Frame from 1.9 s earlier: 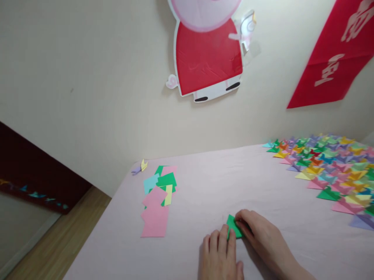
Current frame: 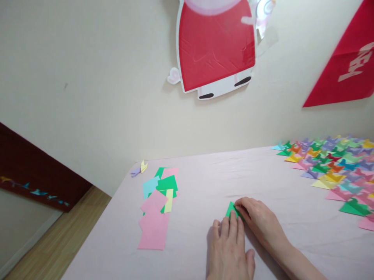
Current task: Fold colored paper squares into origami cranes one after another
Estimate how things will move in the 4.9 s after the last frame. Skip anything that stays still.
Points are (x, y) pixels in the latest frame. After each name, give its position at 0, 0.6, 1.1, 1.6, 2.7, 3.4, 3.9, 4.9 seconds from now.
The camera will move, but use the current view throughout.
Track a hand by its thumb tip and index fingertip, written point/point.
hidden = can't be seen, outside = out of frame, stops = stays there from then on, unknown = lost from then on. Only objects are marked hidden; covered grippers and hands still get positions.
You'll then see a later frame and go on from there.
green origami paper square: (233, 212) (234, 212) (238, 214) (240, 213) (236, 220) (239, 224) (237, 220) (237, 221)
left hand: (256, 248)/(240, 218) (257, 249)/(241, 221) (258, 249)/(242, 221) (257, 250)/(241, 224) (227, 252)/(220, 215) (242, 260)/(231, 217) (248, 267)/(241, 228) (265, 279)/(241, 227)
right hand: (239, 206)/(237, 210) (240, 208)/(237, 210) (247, 217)/(238, 210) (265, 216)/(250, 206) (248, 224)/(237, 213) (251, 231)/(249, 237) (241, 213)/(242, 218) (242, 212)/(241, 215)

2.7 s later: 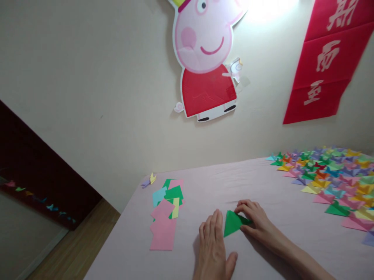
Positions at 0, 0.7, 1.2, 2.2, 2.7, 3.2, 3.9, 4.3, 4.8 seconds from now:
left hand: (228, 251)/(220, 217) (241, 258)/(229, 218) (247, 266)/(239, 230) (260, 272)/(240, 229) (258, 272)/(241, 231) (251, 265)/(240, 233) (253, 264)/(243, 237) (248, 259)/(237, 237) (228, 236)/(226, 213)
right hand: (245, 226)/(236, 216) (246, 230)/(246, 236) (238, 216)/(241, 221) (240, 215)/(239, 218) (242, 216)/(239, 218) (240, 224)/(237, 219) (259, 230)/(245, 220) (248, 227)/(242, 217) (254, 236)/(248, 225)

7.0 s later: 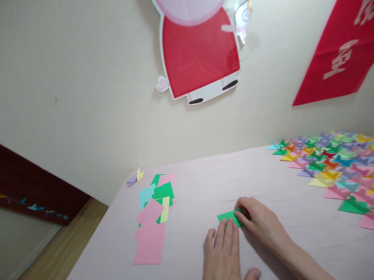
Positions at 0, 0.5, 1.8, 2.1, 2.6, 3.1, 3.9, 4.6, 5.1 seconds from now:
green origami paper square: (231, 219) (232, 218) (234, 220) (234, 220) (232, 221) (231, 219) (232, 228) (222, 207) (222, 202)
left hand: (249, 265)/(237, 225) (249, 266)/(237, 225) (260, 273)/(238, 229) (261, 274)/(240, 231) outside/(243, 234) outside/(226, 235) (238, 242)/(231, 227) (217, 198)/(208, 187) (224, 205)/(211, 186)
right hand: (239, 212)/(239, 215) (240, 211)/(237, 213) (242, 223)/(236, 215) (244, 222)/(235, 212) (245, 219)/(237, 209) (245, 224)/(236, 211) (238, 222)/(236, 224) (230, 208)/(225, 195) (231, 205)/(225, 201)

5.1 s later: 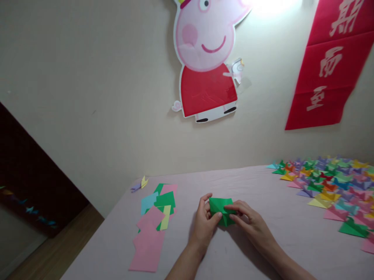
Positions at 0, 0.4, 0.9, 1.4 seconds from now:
left hand: (223, 212)/(212, 196) (217, 207)/(215, 198) (223, 211)/(219, 201) (225, 216)/(225, 217)
right hand: (230, 214)/(225, 211) (229, 215)/(226, 217) (229, 218)/(226, 223) (230, 215)/(229, 217)

